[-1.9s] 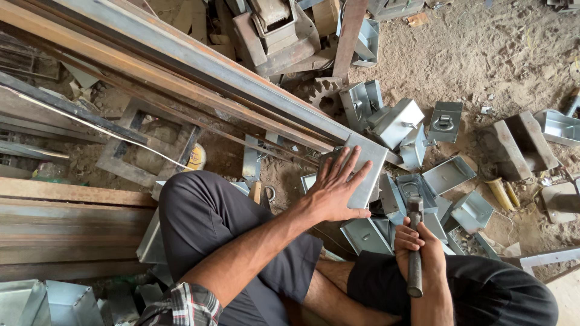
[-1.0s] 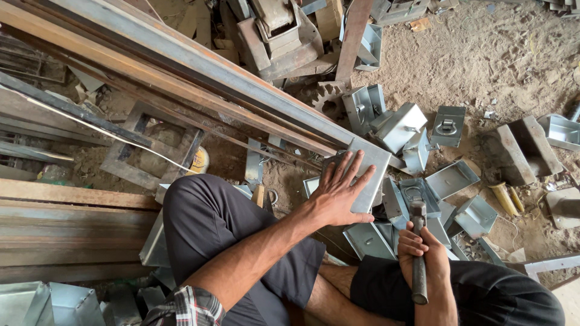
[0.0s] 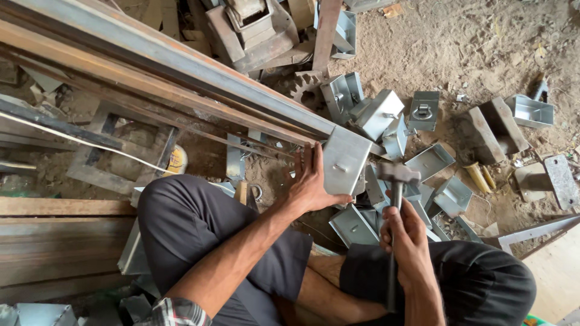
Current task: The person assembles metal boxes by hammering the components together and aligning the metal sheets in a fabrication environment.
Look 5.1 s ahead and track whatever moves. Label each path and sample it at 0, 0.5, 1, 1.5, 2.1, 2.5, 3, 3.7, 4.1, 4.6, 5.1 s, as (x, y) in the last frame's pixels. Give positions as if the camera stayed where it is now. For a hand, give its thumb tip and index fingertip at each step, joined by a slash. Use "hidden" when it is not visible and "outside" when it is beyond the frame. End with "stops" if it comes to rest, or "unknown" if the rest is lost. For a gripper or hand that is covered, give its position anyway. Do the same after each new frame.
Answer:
hammer with dark handle: (395, 222) (387, 228) (379, 225) (376, 226) (377, 225) (376, 225) (376, 225) (378, 225) (378, 223) (379, 195) (372, 177)
left hand: (350, 204)/(314, 143) (349, 183)/(322, 134) (347, 199)/(325, 141) (339, 194)/(321, 137) (340, 194)/(322, 139) (340, 194)/(322, 138) (340, 195)/(323, 138) (341, 194)/(314, 141) (345, 199)/(313, 140) stops
right hand: (390, 208)/(388, 193) (381, 210)/(378, 207) (370, 212)/(373, 203) (365, 213)/(374, 202) (365, 214)/(372, 200) (365, 214)/(371, 201) (364, 214)/(370, 202) (368, 215)/(377, 196) (365, 211)/(378, 190) (367, 193)/(374, 160) (355, 170)/(354, 144)

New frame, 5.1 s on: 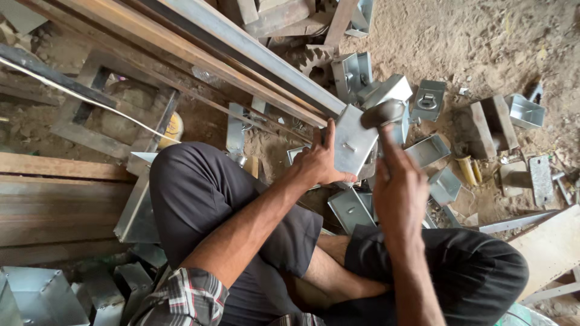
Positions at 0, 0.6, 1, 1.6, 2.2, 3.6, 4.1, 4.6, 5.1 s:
hammer with dark handle: (399, 165) (406, 173) (400, 183) (408, 201) (401, 176) (383, 172) (399, 172) (401, 175) (418, 212)
left hand: (355, 182)/(326, 118) (354, 183)/(325, 123) (354, 182)/(327, 121) (342, 183)/(335, 124) (355, 182)/(337, 121) (349, 178)/(332, 122) (350, 175)/(333, 120) (348, 177)/(332, 121) (345, 182)/(329, 119)
right hand: (381, 156)/(384, 128) (390, 165)/(388, 131) (387, 173)/(401, 146) (413, 171)/(391, 173) (393, 148)/(389, 163) (368, 147)/(374, 160) (383, 148)/(393, 151) (389, 149)/(396, 155) (430, 185)/(408, 191)

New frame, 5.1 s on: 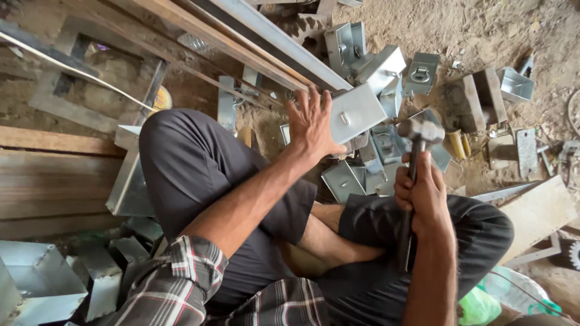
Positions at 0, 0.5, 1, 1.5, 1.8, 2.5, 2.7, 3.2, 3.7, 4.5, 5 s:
galvanized metal box with small loop: (352, 115) (356, 122) (346, 134) (336, 122) (335, 122) (341, 120) stops
hammer with dark handle: (414, 183) (401, 192) (397, 193) (394, 193) (391, 193) (391, 194) (392, 191) stops
left hand: (340, 156)/(323, 90) (330, 153)/(350, 109) (329, 135)/(368, 112) (322, 103)/(366, 123) (345, 134)/(323, 80) (341, 97)/(348, 72) (357, 105)/(351, 89) (346, 135)/(338, 81) (345, 132)/(339, 82) (357, 141)/(330, 77) (345, 155)/(328, 83)
right hand: (426, 155)/(404, 162) (420, 164)/(403, 169) (417, 165)/(399, 169) (414, 165)/(396, 169) (413, 166)/(394, 167) (408, 168)/(392, 170) (407, 167)/(390, 170) (407, 166)/(390, 169) (407, 166)/(390, 169) (403, 165)/(386, 167) (413, 164)/(388, 164)

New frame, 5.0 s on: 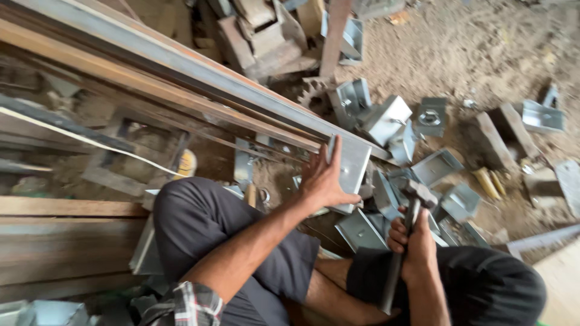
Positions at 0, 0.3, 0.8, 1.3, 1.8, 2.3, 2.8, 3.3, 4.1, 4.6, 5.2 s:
galvanized metal box with small loop: (347, 172) (349, 168) (352, 171) (352, 171) (353, 170) (353, 170) (353, 170) (352, 170) (352, 163) stops
hammer with dark handle: (405, 235) (406, 232) (387, 240) (382, 236) (383, 235) (382, 236) (383, 236) (382, 236) (400, 230) (387, 193) (389, 180)
left hand: (355, 203)/(332, 138) (357, 204)/(325, 139) (358, 192)/(330, 139) (360, 190)/(330, 137) (361, 189)/(331, 136) (360, 190)/(331, 138) (361, 190)/(332, 138) (360, 190)/(331, 137) (357, 203)/(322, 140) (352, 202)/(320, 145) (355, 201)/(321, 145)
right hand: (425, 209)/(400, 211) (427, 210)/(400, 209) (385, 209)/(374, 216) (375, 212)/(367, 220) (376, 211)/(368, 219) (370, 214)/(373, 226) (372, 214)/(374, 227) (371, 214)/(375, 227) (402, 199)/(387, 208) (364, 172)/(370, 180) (373, 163)/(383, 166)

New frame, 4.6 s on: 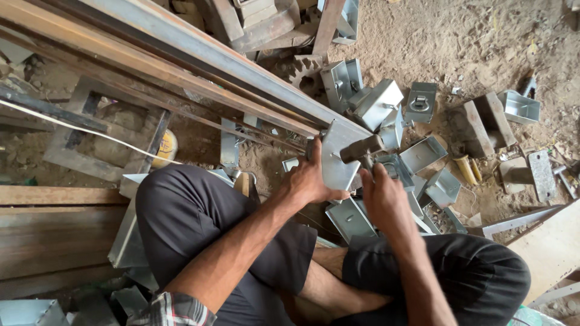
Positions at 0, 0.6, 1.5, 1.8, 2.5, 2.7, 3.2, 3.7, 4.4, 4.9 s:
galvanized metal box with small loop: (343, 155) (341, 157) (339, 156) (339, 157) (341, 165) (334, 167) (333, 168) (328, 172) (338, 158) (337, 160)
hammer with dark handle: (382, 192) (387, 180) (379, 178) (387, 191) (398, 245) (397, 238) (389, 236) stops
left hand: (344, 199)/(311, 138) (347, 197)/(312, 138) (345, 195)/(313, 145) (345, 197)/(313, 145) (348, 180)/(322, 121) (339, 172)/(320, 125) (322, 139)/(355, 121) (333, 144)/(360, 164) (329, 188)/(315, 129) (323, 198)/(318, 131)
right hand: (361, 170)/(365, 178) (371, 162)/(381, 165) (356, 160)/(369, 155) (366, 173)/(379, 168) (406, 213)/(392, 219) (413, 209)/(398, 214) (403, 207)/(388, 210) (400, 206)/(387, 211) (400, 206)/(386, 211) (396, 206)/(385, 210)

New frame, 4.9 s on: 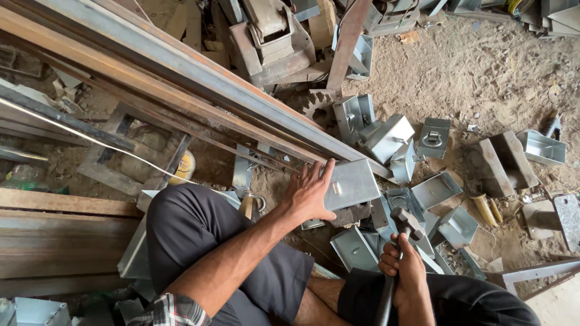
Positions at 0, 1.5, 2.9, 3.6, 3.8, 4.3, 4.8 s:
hammer with dark handle: (396, 261) (395, 263) (379, 197) (363, 228) (365, 220) (356, 228) (372, 255)
left hand: (331, 221)/(328, 157) (331, 221)/(329, 158) (332, 216)/(321, 164) (333, 221)/(321, 159) (333, 216)/(322, 164) (335, 220)/(323, 163) (338, 212)/(328, 151)
right hand: (404, 235)/(393, 238) (402, 233)/(391, 238) (366, 180)/(374, 171) (353, 208)/(365, 191) (357, 210)/(368, 198) (349, 209)/(362, 195) (385, 235)/(380, 237)

